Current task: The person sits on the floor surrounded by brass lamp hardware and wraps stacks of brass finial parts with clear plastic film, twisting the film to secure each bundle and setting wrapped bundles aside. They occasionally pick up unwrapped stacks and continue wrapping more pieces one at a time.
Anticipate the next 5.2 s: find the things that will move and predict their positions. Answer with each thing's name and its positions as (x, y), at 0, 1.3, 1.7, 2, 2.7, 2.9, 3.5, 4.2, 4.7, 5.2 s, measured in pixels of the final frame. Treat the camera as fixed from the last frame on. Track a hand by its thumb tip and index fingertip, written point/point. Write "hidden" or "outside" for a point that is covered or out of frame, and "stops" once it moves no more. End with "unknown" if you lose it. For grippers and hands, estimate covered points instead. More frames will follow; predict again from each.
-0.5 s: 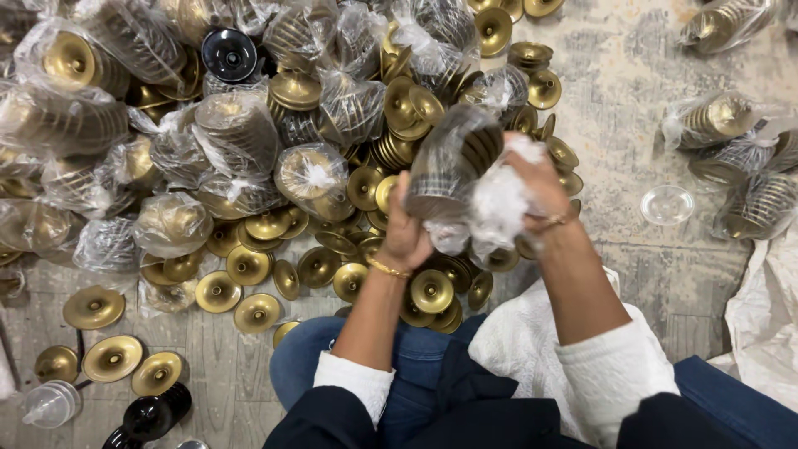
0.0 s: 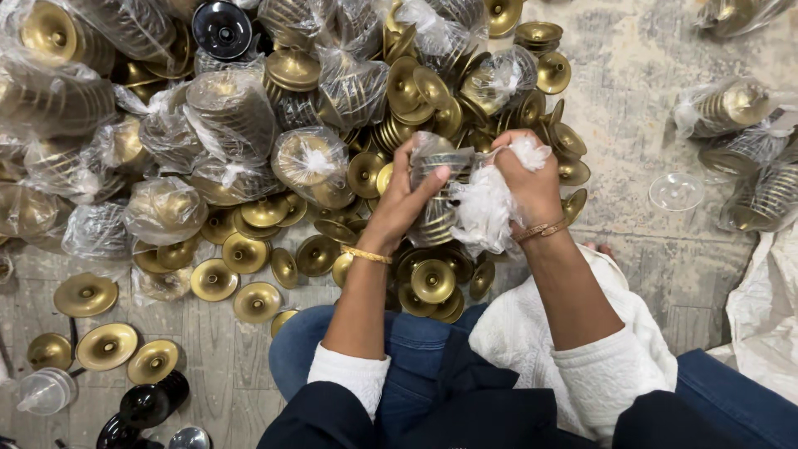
crumpled wad of plastic film: (489, 203) (458, 248) (472, 223) (466, 214) (470, 215) (459, 214) (427, 196) (410, 180) (435, 182) (410, 174)
plastic-wrapped stack of brass discs: (435, 190) (423, 166) (437, 146) (441, 157) (439, 119) hidden hidden hidden hidden hidden
clear plastic bag: hidden hidden hidden hidden hidden hidden hidden outside (470, 179) hidden
left hand: (438, 167)/(428, 139) (367, 152)/(382, 145) (411, 167)/(412, 159) (404, 178)/(422, 154) (405, 160)/(416, 144) (442, 175)/(454, 158) (426, 170)/(442, 155) (411, 164)/(399, 157) (438, 164)/(436, 130) (393, 151)/(403, 163)
right hand: (497, 154)/(497, 148) (455, 211)/(455, 202) (474, 176)/(475, 152) (460, 174)/(471, 137) (465, 178)/(469, 155) (444, 172)/(457, 163) (449, 171)/(450, 131) outside (457, 176)/(449, 164) (506, 87)/(520, 46)

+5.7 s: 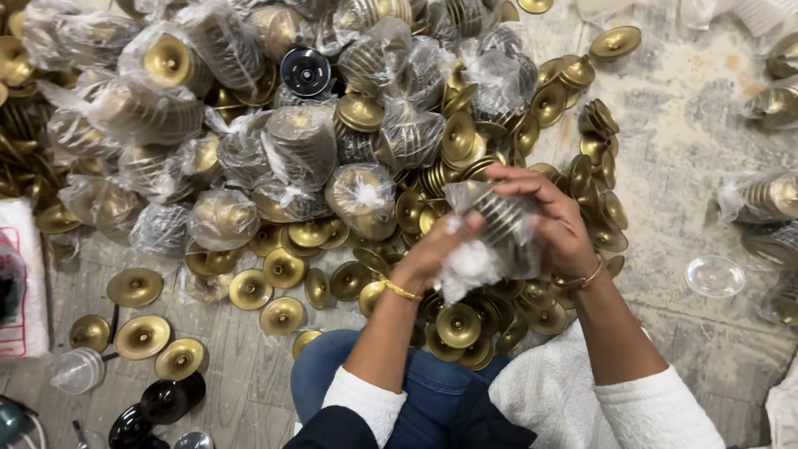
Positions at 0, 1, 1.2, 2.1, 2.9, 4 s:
crumpled wad of plastic film: (466, 268) (451, 288) (462, 272) (483, 258) (490, 272) (558, 261)
plastic-wrapped stack of brass discs: (499, 224) (477, 235) (477, 210) (504, 195) (446, 186) hidden
left hand: (478, 217)/(495, 205) (465, 270)/(471, 209) (460, 228)/(462, 220) (490, 241)/(479, 232) (500, 252)/(498, 222) (375, 198)/(349, 177)
right hand: (525, 217)/(503, 191) (502, 193)/(497, 192) (495, 215)/(493, 211) (502, 227)/(530, 180) (543, 211)/(556, 208) (542, 270)/(557, 240)

